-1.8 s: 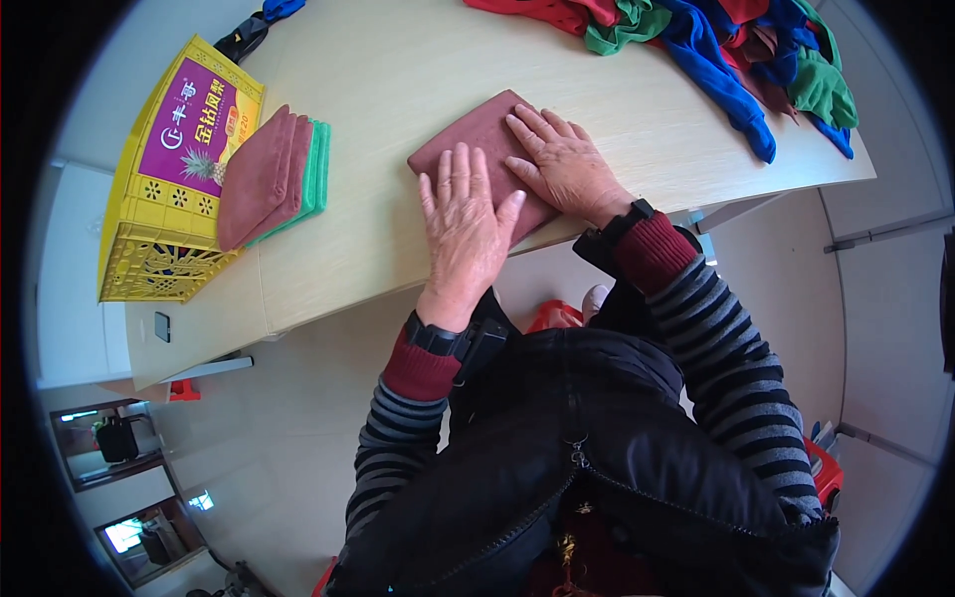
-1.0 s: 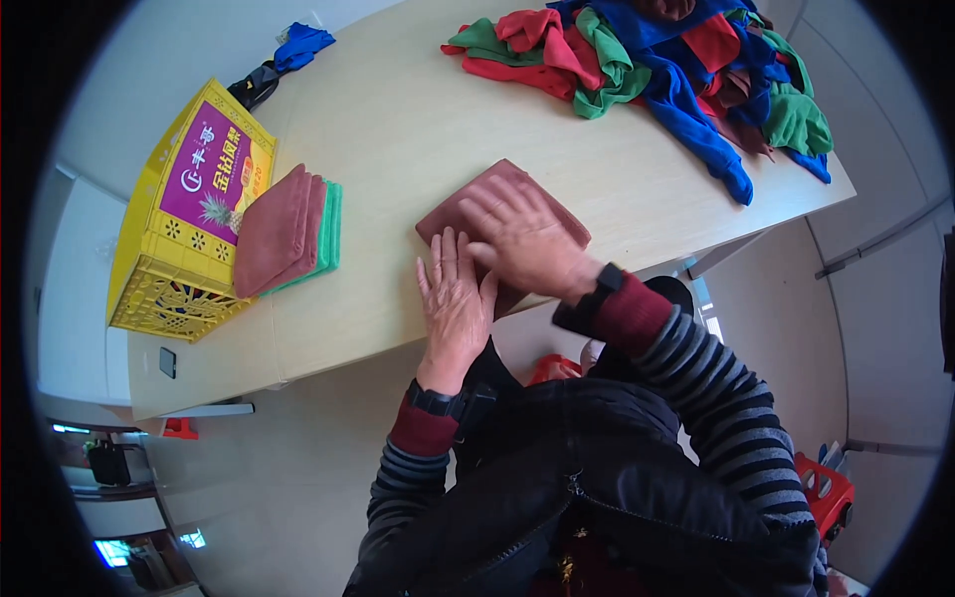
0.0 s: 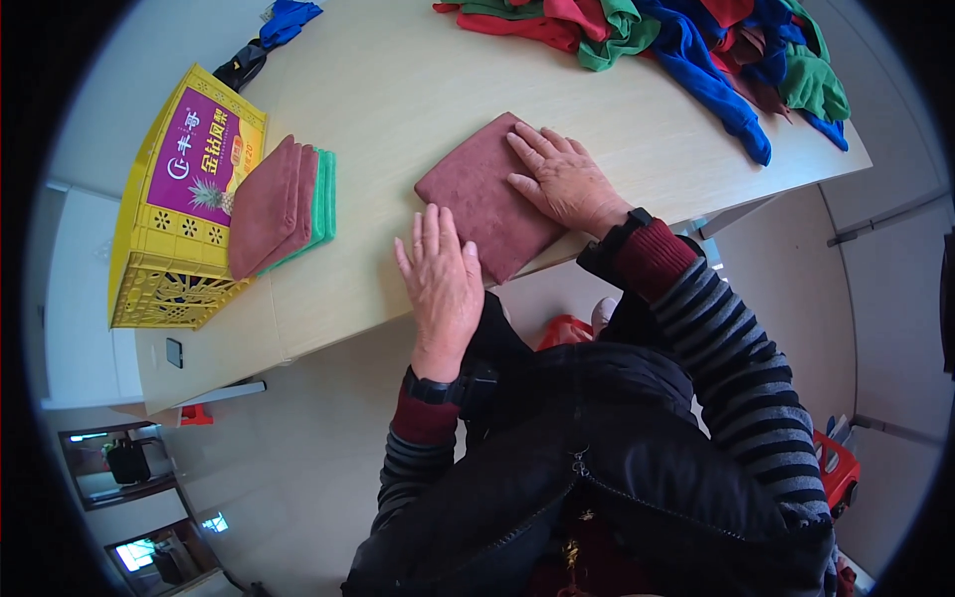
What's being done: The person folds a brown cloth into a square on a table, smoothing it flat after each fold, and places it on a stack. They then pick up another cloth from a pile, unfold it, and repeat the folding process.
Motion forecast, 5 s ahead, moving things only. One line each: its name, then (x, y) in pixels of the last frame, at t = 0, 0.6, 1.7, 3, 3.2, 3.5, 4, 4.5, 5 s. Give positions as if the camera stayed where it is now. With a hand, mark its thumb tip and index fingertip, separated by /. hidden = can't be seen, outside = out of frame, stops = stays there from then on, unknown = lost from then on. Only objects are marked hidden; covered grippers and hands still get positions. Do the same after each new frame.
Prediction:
folded brown cloth: (501, 194) (501, 194) (501, 194) (501, 194) (501, 194) (501, 194) (501, 194) (518, 194) (529, 195)
left hand: (474, 243)/(442, 207) (531, 221)/(476, 170) (504, 252)/(458, 204) (491, 240)/(465, 198) (505, 228)/(478, 185) (506, 235)/(478, 191) (486, 221)/(461, 181) (474, 240)/(449, 208) (532, 180)/(504, 145)

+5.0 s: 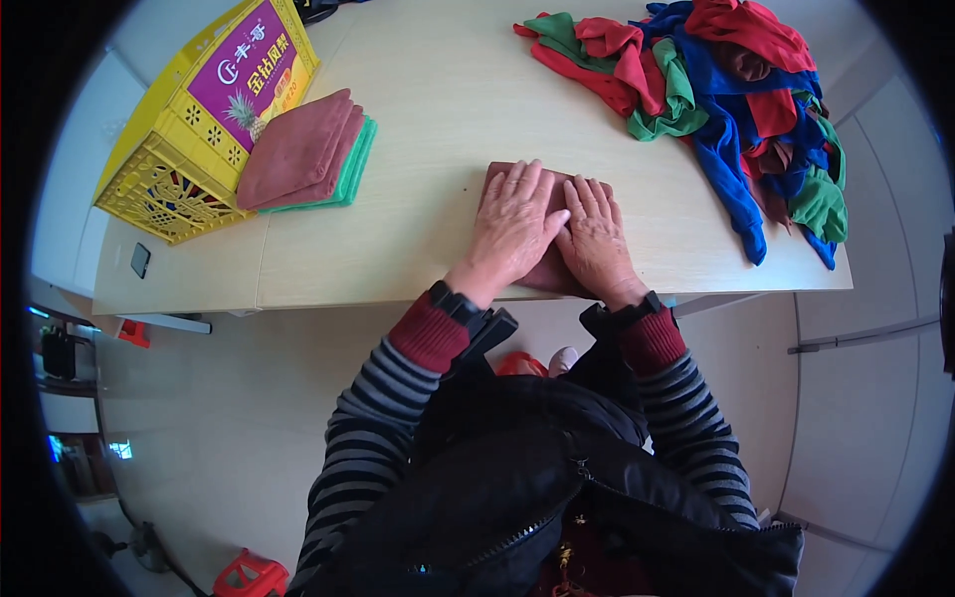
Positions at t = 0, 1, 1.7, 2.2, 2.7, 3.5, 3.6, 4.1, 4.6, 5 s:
left hand: (557, 215)/(543, 175) (549, 227)/(525, 178) (506, 226)/(477, 188) (558, 216)/(540, 175) (547, 230)/(527, 184) (475, 224)/(474, 188) (499, 235)/(495, 199) (515, 245)/(508, 203) (519, 242)/(508, 202) (522, 236)/(514, 198)

